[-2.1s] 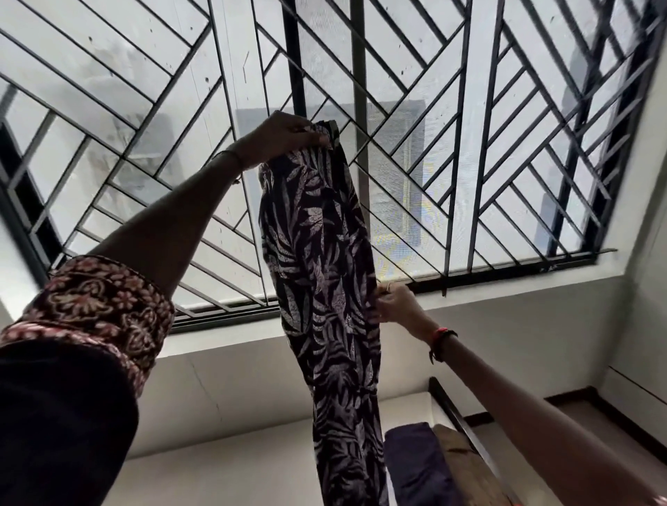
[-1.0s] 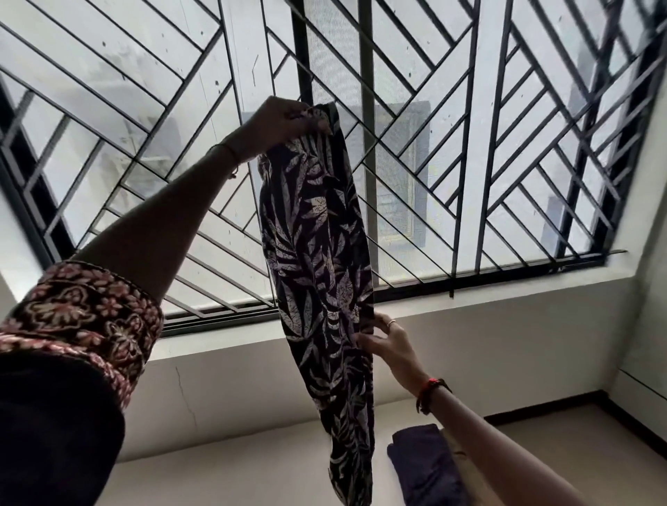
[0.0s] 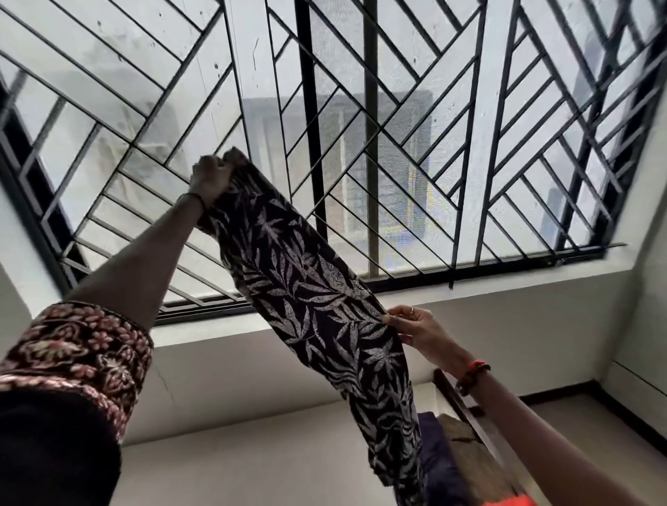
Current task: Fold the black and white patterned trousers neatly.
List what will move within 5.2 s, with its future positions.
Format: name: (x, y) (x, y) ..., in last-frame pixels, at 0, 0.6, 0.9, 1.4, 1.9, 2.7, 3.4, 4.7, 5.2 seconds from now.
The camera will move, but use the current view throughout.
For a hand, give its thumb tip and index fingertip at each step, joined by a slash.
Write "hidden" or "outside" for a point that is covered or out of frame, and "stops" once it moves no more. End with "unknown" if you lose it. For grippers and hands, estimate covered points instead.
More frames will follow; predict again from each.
black and white leaf-patterned trousers: (328, 313) (357, 383) (359, 371) (357, 327) (358, 292) (354, 351) (385, 416) (373, 417) (381, 432)
left hand: (236, 157)/(228, 176) (330, 260)/(341, 258) (378, 293)/(369, 308) (373, 254)/(373, 252) (349, 168)/(351, 168) (275, 251)/(273, 251) (365, 330)/(361, 325) (370, 343)/(374, 343) (365, 358)/(367, 355)
right hand: (383, 323)/(382, 321) (370, 299)/(369, 302) (375, 289)/(373, 290) (379, 315)/(375, 296) (394, 366)/(399, 366) (415, 343)/(419, 351) (368, 349)/(368, 357) (374, 335)/(373, 338) (370, 348)/(366, 339)

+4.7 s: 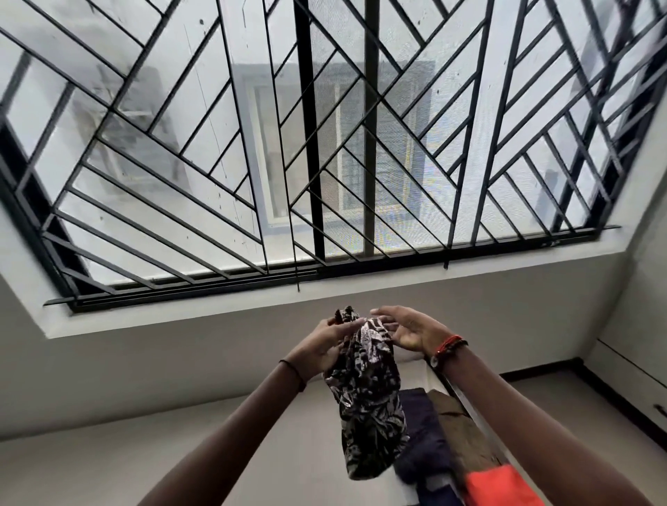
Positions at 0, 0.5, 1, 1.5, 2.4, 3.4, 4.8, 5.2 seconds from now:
black and white leaf-patterned trousers: (368, 396) (376, 411) (364, 410) (355, 409) (380, 424) (377, 429) (343, 417) (349, 441)
left hand: (367, 324)/(370, 323) (361, 338)/(363, 336) (350, 339)/(354, 336) (338, 328)/(347, 331) (343, 355)/(321, 345) (364, 379)/(351, 316) (333, 360)/(345, 357) (326, 386)/(335, 378)
right hand: (370, 316)/(370, 318) (366, 329)/(362, 320) (371, 347)/(367, 338) (352, 349)/(353, 327) (345, 364)/(348, 344) (360, 363)/(359, 322) (370, 375)/(364, 357) (363, 392)/(356, 384)

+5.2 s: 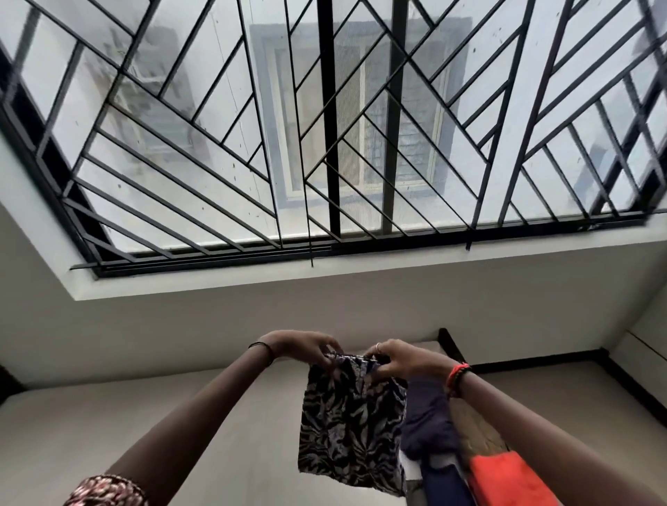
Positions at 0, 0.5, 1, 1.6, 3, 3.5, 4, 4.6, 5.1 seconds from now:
black and white leaf-patterned trousers: (352, 423) (347, 409) (344, 409) outside outside outside outside outside outside
left hand: (332, 366)/(342, 358) (325, 342)/(329, 340) (318, 453)/(324, 432) outside outside outside outside/(324, 502) (315, 487)/(310, 475) outside
right hand: (370, 375)/(363, 366) (364, 352)/(355, 345) (359, 465)/(349, 433) outside outside outside outside (360, 475)/(361, 461) (342, 496)/(347, 474)

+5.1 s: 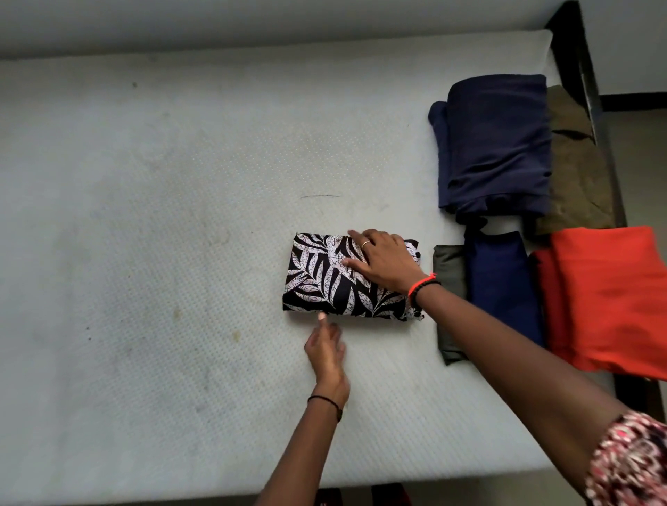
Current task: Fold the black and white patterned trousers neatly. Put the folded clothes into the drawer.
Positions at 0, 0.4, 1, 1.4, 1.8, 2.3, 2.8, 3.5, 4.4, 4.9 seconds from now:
black and white leaf-patterned trousers: (349, 276) (347, 278) (377, 319) (382, 305) (379, 302) (386, 298) (380, 285) stops
left hand: (325, 315)/(333, 321) (340, 279)/(333, 274) (366, 302)/(376, 298) (379, 300)/(358, 281) (381, 321)/(347, 288) (437, 344)/(410, 319) (512, 351)/(484, 331) (639, 298)/(568, 290) (611, 266)/(574, 274) (634, 271)/(571, 275)
right hand: (344, 259)/(352, 231) (354, 255)/(368, 242) (405, 314)/(384, 326) (399, 314)/(403, 308) (412, 325)/(427, 315) (506, 357)/(512, 340) (665, 407)/(666, 393) outside (662, 273)/(628, 285) (656, 273)/(631, 282)

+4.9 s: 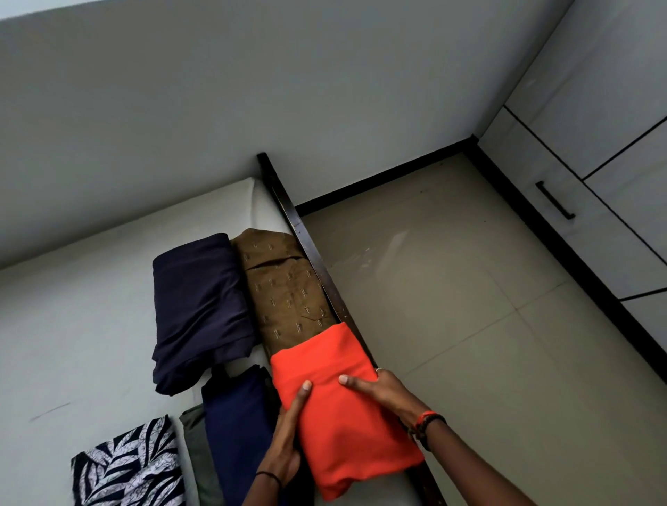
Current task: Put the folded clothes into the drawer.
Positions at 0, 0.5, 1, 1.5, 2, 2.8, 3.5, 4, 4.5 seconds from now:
folded orange-red clothes: (342, 409) (337, 425) (356, 483) outside hidden hidden outside outside outside
left hand: (319, 386)/(311, 387) (307, 407)/(306, 398) (312, 448)/(322, 421) unknown
right hand: (339, 378)/(352, 378) (350, 385)/(358, 383) (390, 433)/(367, 424) unknown

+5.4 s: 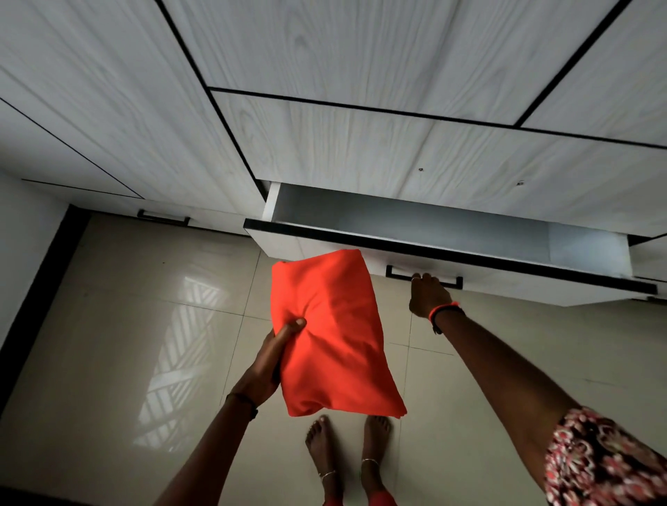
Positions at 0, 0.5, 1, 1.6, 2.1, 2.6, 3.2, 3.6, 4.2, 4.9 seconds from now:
folded orange-red clothes: (331, 336) (304, 325) (325, 311) (328, 363) (338, 406) (336, 424) (351, 371) (341, 348) (326, 264) (322, 249)
white drawer with black handle: (432, 250) (437, 288) (432, 302) (428, 327) (437, 342) (428, 339) stops
left hand: (308, 324)/(310, 319) (276, 312)/(284, 307) (296, 302)/(310, 300) (294, 356)/(315, 353) (302, 402)/(322, 391) (304, 419)/(321, 405) (327, 348)/(335, 345) (323, 321)/(330, 320) (315, 237)/(316, 246) (307, 227)/(293, 229)
right hand: (417, 298)/(418, 277) (412, 368)/(410, 346) (409, 411)/(409, 381) (400, 478)/(403, 445) outside/(402, 484) outside (424, 330)/(387, 338) (369, 333)/(362, 326) (342, 258)/(344, 251) (334, 243)/(341, 234)

